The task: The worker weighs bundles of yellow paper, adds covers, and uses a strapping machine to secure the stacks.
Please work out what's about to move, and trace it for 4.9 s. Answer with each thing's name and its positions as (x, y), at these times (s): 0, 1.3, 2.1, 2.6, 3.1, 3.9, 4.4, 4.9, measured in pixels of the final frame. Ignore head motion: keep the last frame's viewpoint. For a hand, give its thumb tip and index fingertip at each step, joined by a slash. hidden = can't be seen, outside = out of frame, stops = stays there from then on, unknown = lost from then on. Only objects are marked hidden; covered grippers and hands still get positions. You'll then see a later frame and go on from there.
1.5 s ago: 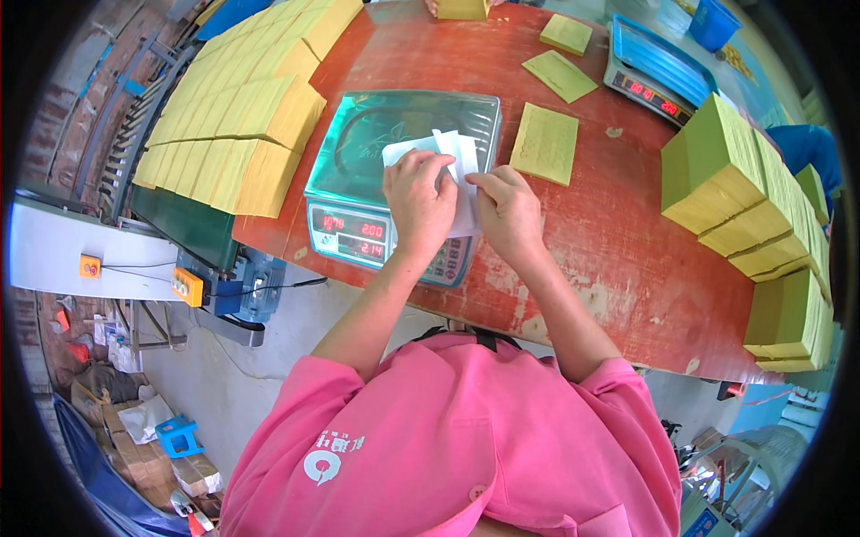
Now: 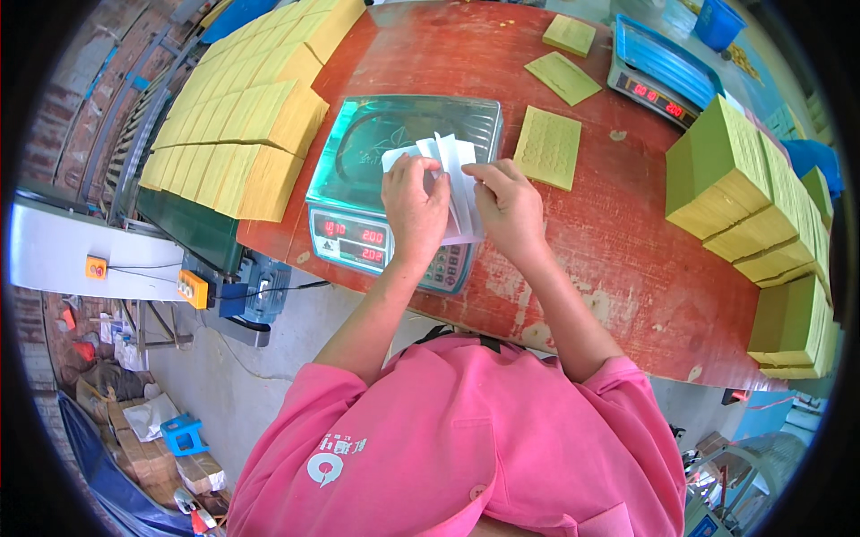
thick stack of yellow paper: (712, 164) (712, 164) (712, 164) (712, 164) (692, 165) (677, 330) (648, 314) (644, 397)
white cover sheet: (438, 181) (614, 295) (715, 128) (711, 129) (694, 125) (681, 317) (680, 317) (647, 339)
white cover sheet: (464, 188) (657, 296) (647, 294) (648, 295) (652, 291) (653, 404) (590, 385) (610, 460)
left hand: (445, 180)/(435, 169) (580, 266)/(594, 267) (704, 105)/(699, 96) (701, 110)/(696, 94) (724, 111)/(702, 101) (721, 290)/(708, 279) (709, 295)/(734, 257) (663, 336)/(673, 350)
right hand: (484, 185)/(471, 173) (678, 313)/(681, 314) (668, 297)/(671, 298) (668, 297)/(671, 299) (669, 297)/(674, 293) (662, 389)/(665, 382) (607, 372)/(606, 362) (617, 458)/(622, 451)

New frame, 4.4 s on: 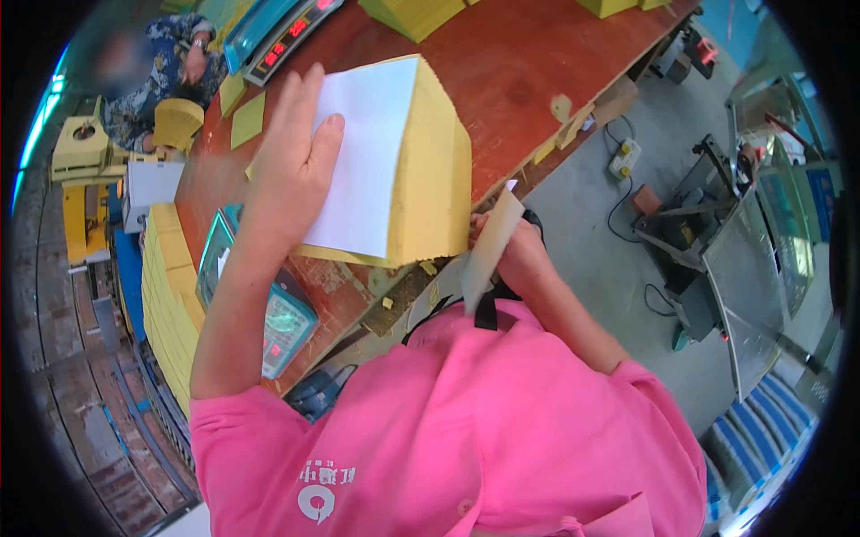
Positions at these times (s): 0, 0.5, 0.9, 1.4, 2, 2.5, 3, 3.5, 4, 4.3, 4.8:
thick stack of yellow paper: (396, 168) (501, 219) (726, 300) (744, 311) (744, 318) (753, 322) (753, 323) (778, 286) stops
white cover sheet: (352, 158) (346, 217) (684, 261) (726, 269) hidden hidden hidden hidden hidden hidden hidden
white cover sheet: (489, 250) (585, 286) (747, 384) (758, 375) (756, 351) (760, 376) hidden hidden hidden hidden hidden
left hand: (329, 117)/(308, 66) (385, 178)/(437, 158) (706, 250)/(708, 241) (737, 265)/(736, 261) (754, 278)/(748, 274) (754, 280)/(748, 276) (758, 283)/(749, 287) (794, 251)/(784, 250) (797, 266)/(792, 252) (793, 264)/(788, 251) (796, 267)/(786, 261)
right hand: (487, 223)/(477, 218) (592, 275)/(585, 265) (754, 375)/(751, 371) (762, 362)/(761, 362) (753, 352)/(758, 341) (774, 360)/(771, 344) (771, 358)/(770, 341) (797, 328)/(794, 311) stops

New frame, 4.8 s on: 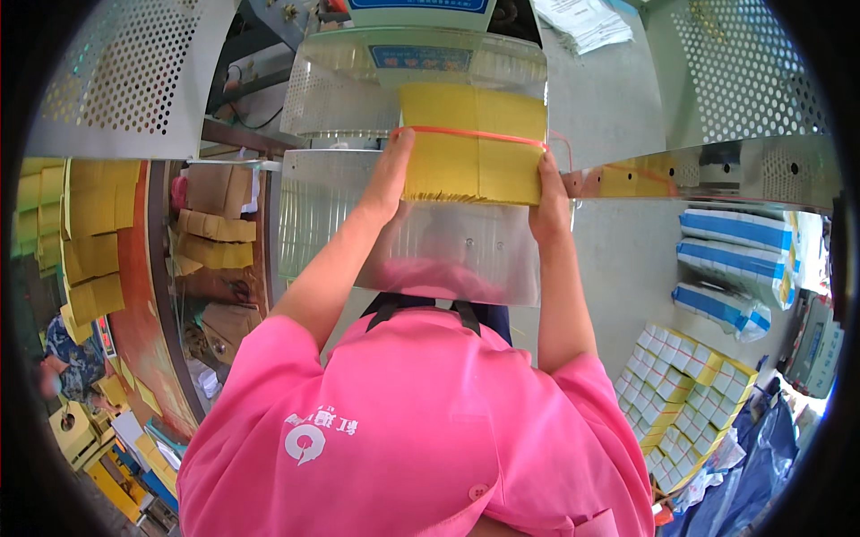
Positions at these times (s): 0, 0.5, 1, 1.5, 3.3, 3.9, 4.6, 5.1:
thick stack of yellow paper: (474, 142) (475, 144) (464, 151) (463, 164) (434, 243) stops
left hand: (408, 130)/(420, 127) (418, 118)/(436, 121) (403, 135)/(407, 136) (397, 119)/(419, 134) (410, 218)/(415, 172) (425, 226)/(424, 180) (407, 217)/(420, 192) (409, 220)/(417, 194)
right hand: (546, 157)/(531, 143) (544, 150)/(525, 136) (533, 153)/(519, 138) (545, 176)/(522, 177) (431, 203)/(439, 207) (437, 206)/(444, 208) stops

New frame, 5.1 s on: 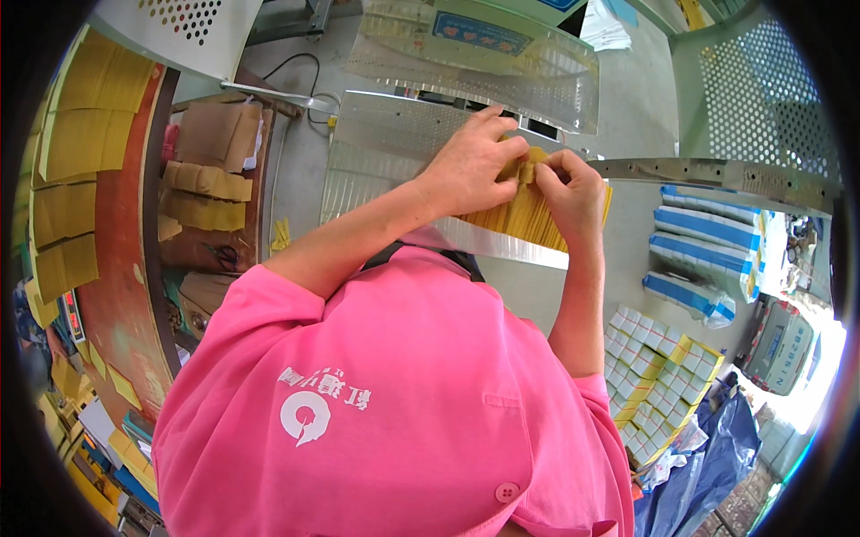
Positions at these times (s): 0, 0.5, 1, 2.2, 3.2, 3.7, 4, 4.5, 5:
thick stack of yellow paper: (531, 199) (533, 201) (529, 199) (519, 217) (520, 236) (537, 238) (541, 238) (543, 234) (534, 228)
torn yellow paper sheet: (529, 166) (517, 165) (490, 151) (469, 162) (457, 194) (474, 214) (470, 211) (520, 211) (559, 175)
left hand: (510, 176)/(521, 153) (522, 182)/(520, 154) (509, 163)/(508, 151) (499, 130)/(491, 136) (480, 204)/(490, 193) (494, 224)/(502, 212) (500, 221)/(509, 208) (497, 230)/(516, 222) (492, 206)/(505, 192)
right hand: (545, 169)/(545, 170) (541, 176)/(537, 165) (532, 155)/(535, 133) (527, 197)/(531, 184) (501, 185)/(498, 179) (526, 191)/(525, 182) (518, 190)/(521, 180) (557, 181)/(559, 169) (611, 157)/(604, 154)

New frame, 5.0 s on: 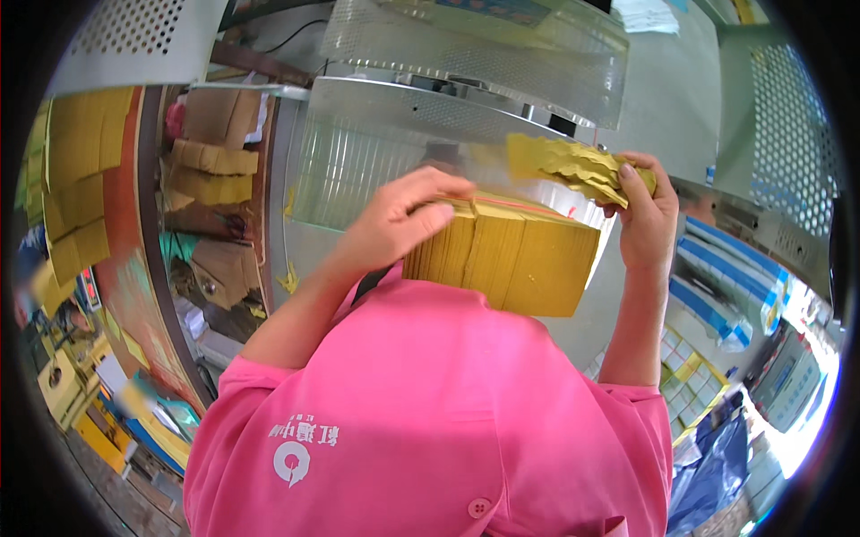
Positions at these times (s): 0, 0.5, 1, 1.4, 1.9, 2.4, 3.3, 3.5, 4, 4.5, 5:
thick stack of yellow paper: (501, 251) (507, 258) (497, 250) (511, 232) (531, 199) (517, 165) (502, 229) (473, 206) (525, 304) (555, 390) (609, 413)
white cover sheet: hidden hidden hidden hidden hidden hidden (560, 233) (510, 229) (559, 329) (584, 393) (598, 432)
torn yellow paper sheet: (578, 166) (539, 303) stops
left hand: (449, 222)/(471, 204) (452, 201)/(470, 206) (445, 205)/(461, 179) (438, 150)/(478, 146) (406, 155)/(396, 87) (391, 106)/(404, 97) (432, 128)/(452, 143) (435, 127)/(445, 133) (545, 224)/(540, 228) (591, 370)/(583, 363) (634, 398)/(625, 398)
right hand: (620, 170)/(612, 163) (587, 323)/(600, 310) (579, 269)/(581, 231) (614, 247)/(590, 208) (598, 274)/(647, 240) (423, 172)/(464, 113) (535, 249)/(556, 230) (582, 259)/(584, 242) (559, 347)/(563, 329) (544, 419)/(545, 403) (601, 435)/(602, 423)

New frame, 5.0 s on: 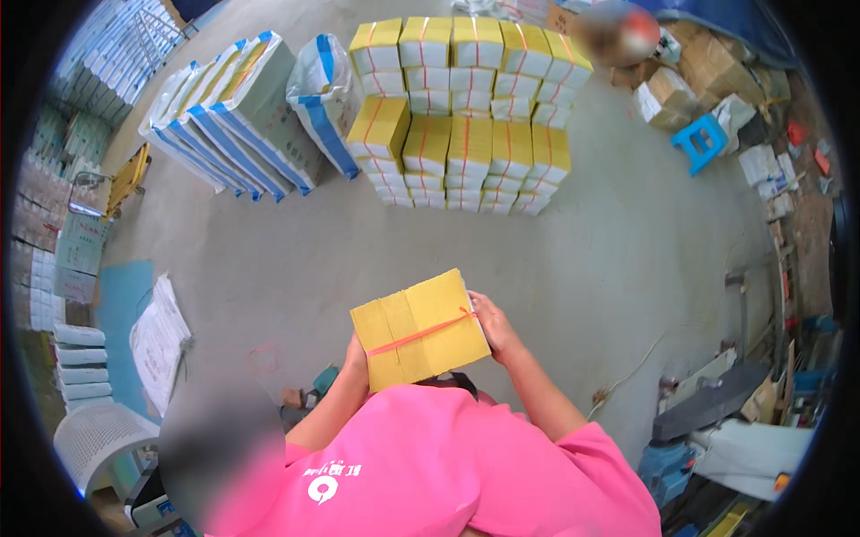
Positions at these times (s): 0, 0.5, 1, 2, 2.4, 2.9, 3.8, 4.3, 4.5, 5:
thick stack of yellow paper: (419, 330) (438, 217) (429, 128) (386, 159) hidden hidden hidden hidden hidden hidden
left hand: (370, 316)/(391, 312) (387, 212)/(413, 212) (408, 152)/(419, 149) (478, 351)/(485, 347) (508, 462)/(507, 453) outside/(522, 530) outside outside outside outside
right hand: (475, 300)/(464, 296) (466, 183)/(454, 199) (429, 105)/(425, 114) (445, 232)/(443, 234) (380, 366)/(379, 366) (357, 464)/(359, 460) outside outside outside outside

